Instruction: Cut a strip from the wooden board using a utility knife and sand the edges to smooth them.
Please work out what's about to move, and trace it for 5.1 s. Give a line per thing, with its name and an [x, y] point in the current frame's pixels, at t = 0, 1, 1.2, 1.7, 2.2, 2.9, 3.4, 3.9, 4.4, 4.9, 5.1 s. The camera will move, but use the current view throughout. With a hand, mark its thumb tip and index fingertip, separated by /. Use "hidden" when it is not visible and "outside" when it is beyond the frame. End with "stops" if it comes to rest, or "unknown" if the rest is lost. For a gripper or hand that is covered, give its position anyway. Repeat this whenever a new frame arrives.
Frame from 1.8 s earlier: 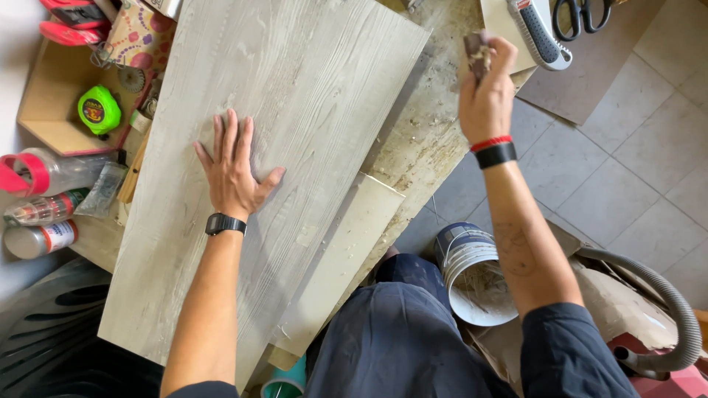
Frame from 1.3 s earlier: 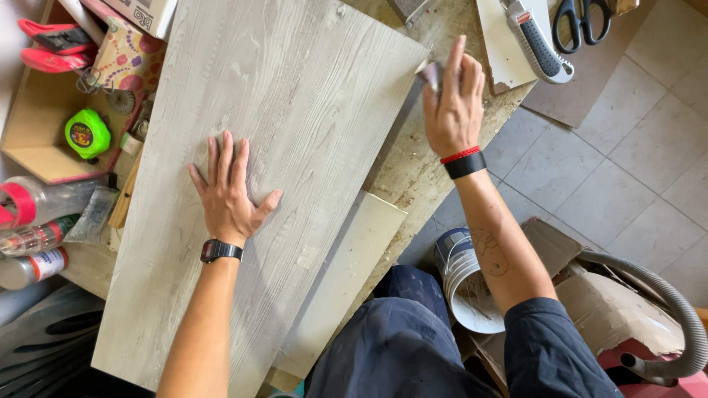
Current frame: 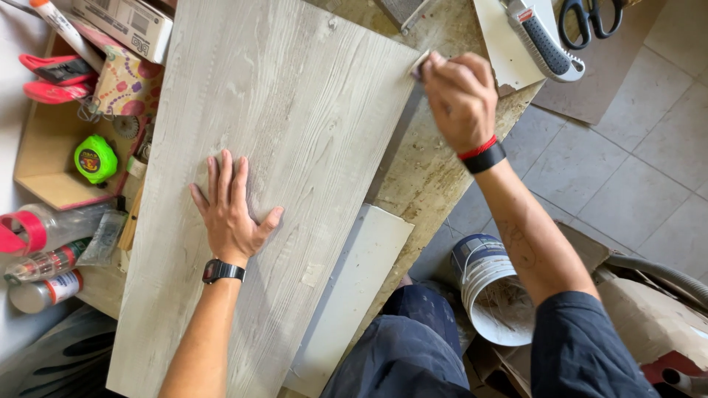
small brown sandpaper block: [429, 69] [432, 70] [431, 67] [420, 89] [399, 132] [386, 161] [386, 161] [384, 168] [382, 170] [390, 147] [381, 170]
right hand: [414, 83]/[417, 74] [419, 84]/[413, 72] [407, 82]/[401, 77] [419, 80]/[412, 84] [403, 131]/[395, 129] [405, 124]/[397, 118] [382, 170]/[377, 174] [393, 159]/[382, 160] [390, 162]/[378, 162] [383, 161]/[374, 160] [391, 168]/[379, 168]

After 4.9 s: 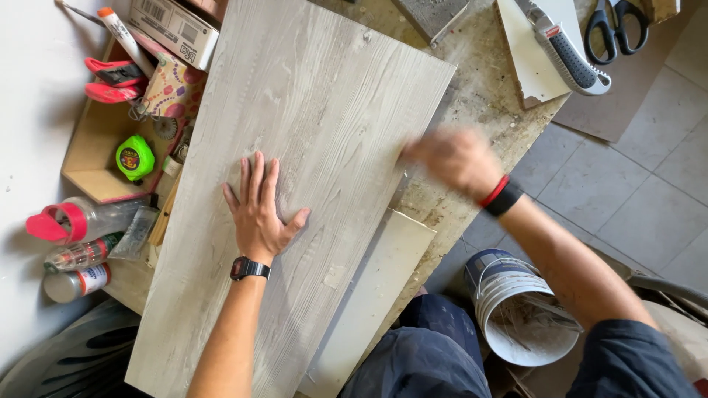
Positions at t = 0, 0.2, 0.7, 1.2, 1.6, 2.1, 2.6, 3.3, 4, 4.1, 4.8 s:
small brown sandpaper block: [418, 153] [408, 175] [441, 166] [442, 172] [434, 119] [429, 147] [452, 107] [430, 141] [419, 157] [450, 101] [446, 104]
right hand: [411, 166]/[402, 164] [417, 172]/[406, 173] [450, 165]/[430, 150] [448, 173]/[420, 138] [438, 130]/[431, 125] [437, 149]/[421, 146] [412, 158]/[399, 155] [444, 138]/[428, 136] [454, 110]/[441, 108] [449, 111]/[435, 110] [444, 126]/[428, 125]

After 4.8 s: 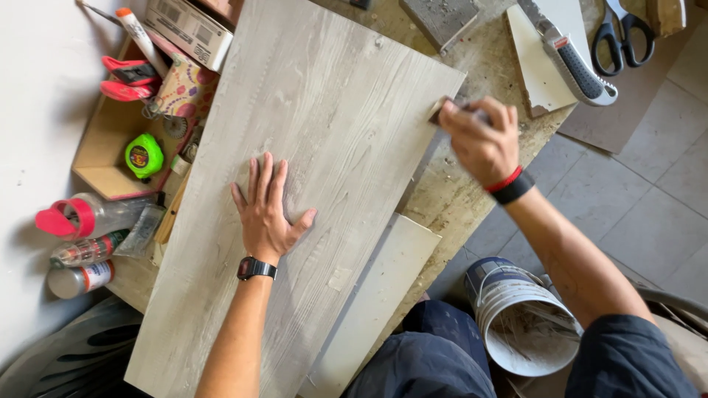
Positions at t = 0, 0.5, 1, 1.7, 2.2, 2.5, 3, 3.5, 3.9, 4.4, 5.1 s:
small brown sandpaper block: [451, 112] [424, 156] [435, 136] [439, 124] [428, 147] [439, 136] [414, 177] [468, 80] [460, 91] [401, 219] [427, 161]
right hand: [449, 133]/[433, 132] [437, 140]/[423, 138] [434, 147]/[426, 152] [442, 144]/[429, 144] [442, 143]/[434, 148] [445, 144]/[431, 148] [419, 182]/[407, 182] [461, 110]/[452, 111] [453, 117]/[448, 112] [392, 200]/[398, 208] [412, 184]/[424, 204]

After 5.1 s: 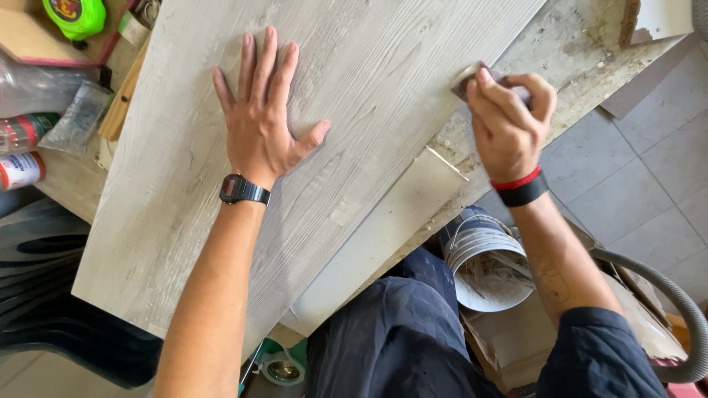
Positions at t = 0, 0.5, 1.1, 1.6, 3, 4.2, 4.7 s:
small brown sandpaper block: [482, 84] [480, 84] [434, 139] [467, 106] [478, 88] [462, 99] [480, 89]
right hand: [454, 112]/[463, 140] [465, 97]/[473, 84] [438, 108]/[433, 130] [450, 110]/[441, 114] [460, 103]/[445, 112] [477, 99]/[453, 101] [475, 94]/[466, 92]

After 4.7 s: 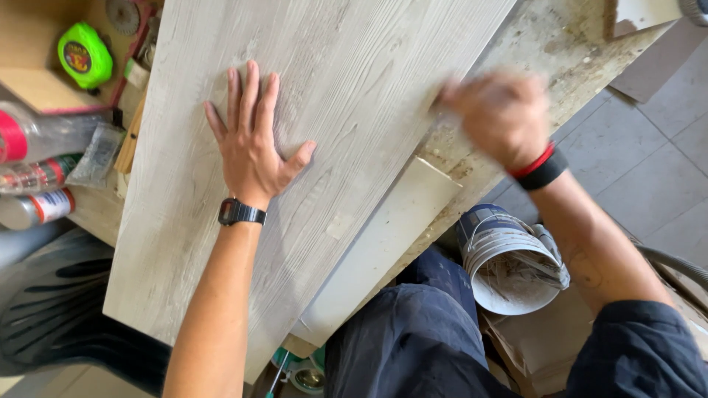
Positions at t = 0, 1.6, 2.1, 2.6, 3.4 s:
small brown sandpaper block: [459, 97] [417, 160] [405, 169] [382, 210] [392, 202]
left hand: [314, 145]/[272, 76] [274, 202]/[239, 148] [274, 203]/[238, 148] [273, 204]/[238, 150] [266, 201]/[236, 155]
right hand: [456, 103]/[444, 102] [401, 182]/[394, 182] [401, 188]/[391, 185] [386, 218]/[367, 218] [399, 218]/[385, 215]

